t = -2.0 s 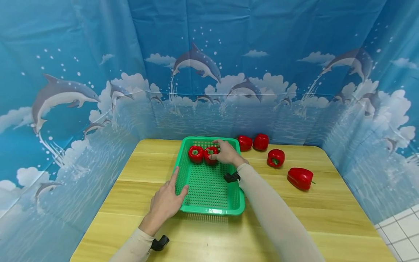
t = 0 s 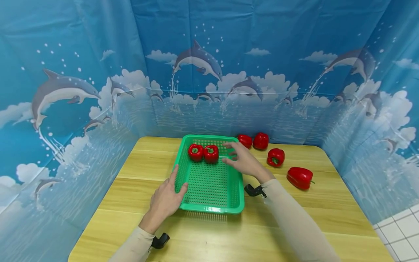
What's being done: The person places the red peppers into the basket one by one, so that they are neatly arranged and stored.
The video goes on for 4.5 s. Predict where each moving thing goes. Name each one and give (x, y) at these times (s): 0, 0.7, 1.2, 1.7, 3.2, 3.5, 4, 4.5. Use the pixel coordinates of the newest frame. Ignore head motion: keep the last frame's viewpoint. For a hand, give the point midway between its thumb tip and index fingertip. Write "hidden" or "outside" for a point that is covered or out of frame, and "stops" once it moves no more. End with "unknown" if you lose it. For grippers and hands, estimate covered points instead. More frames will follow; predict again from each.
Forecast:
right hand: (229, 152) (240, 156) (254, 160) (268, 163) (303, 173) (305, 175) stops

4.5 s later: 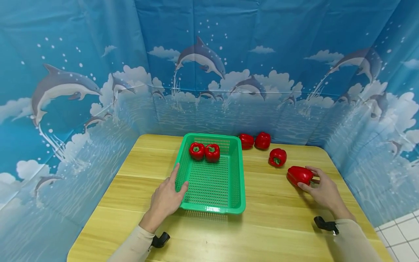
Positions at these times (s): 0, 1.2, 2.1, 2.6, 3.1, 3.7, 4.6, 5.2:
large red bell pepper: (299, 176) (290, 171) (275, 169) (267, 168) (261, 165) (251, 162) (229, 158) (222, 158)
right hand: (309, 175) (299, 171) (285, 169) (277, 167) (271, 164) (262, 161) (237, 157) (231, 157)

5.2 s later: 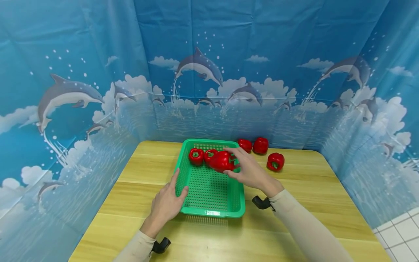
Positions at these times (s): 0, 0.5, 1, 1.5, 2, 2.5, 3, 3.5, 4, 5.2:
large red bell pepper: (221, 161) (218, 161) (214, 160) (209, 160) (204, 160) (200, 162) (198, 165) (196, 167) stops
right hand: (230, 160) (226, 160) (221, 159) (215, 159) (210, 158) (205, 161) (202, 163) (201, 165) stops

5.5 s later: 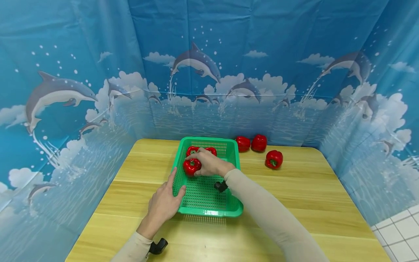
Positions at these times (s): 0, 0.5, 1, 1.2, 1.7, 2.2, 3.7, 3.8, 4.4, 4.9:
right hand: (197, 167) (196, 165) (197, 163) (199, 162) (211, 156) (235, 152) (275, 160) stops

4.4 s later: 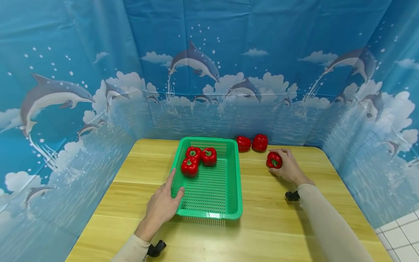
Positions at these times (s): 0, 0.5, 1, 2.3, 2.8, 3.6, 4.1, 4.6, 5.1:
red bell pepper: (274, 160) (275, 161) (273, 160) (265, 156) (261, 155) (258, 154) (255, 154) (253, 153) (249, 154)
right hand: (276, 160) (278, 159) (276, 158) (269, 154) (267, 153) (264, 154) (261, 154) (258, 154) (255, 154)

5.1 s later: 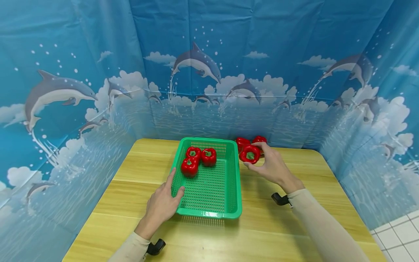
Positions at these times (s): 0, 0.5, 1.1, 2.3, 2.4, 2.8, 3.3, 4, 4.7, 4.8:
red bell pepper: (250, 154) (242, 154) (229, 155) (212, 157) (211, 158) (208, 159) (209, 163) (208, 167) (207, 170) (207, 170)
right hand: (255, 154) (247, 155) (234, 156) (217, 157) (216, 157) (213, 158) (213, 161) (213, 165) stops

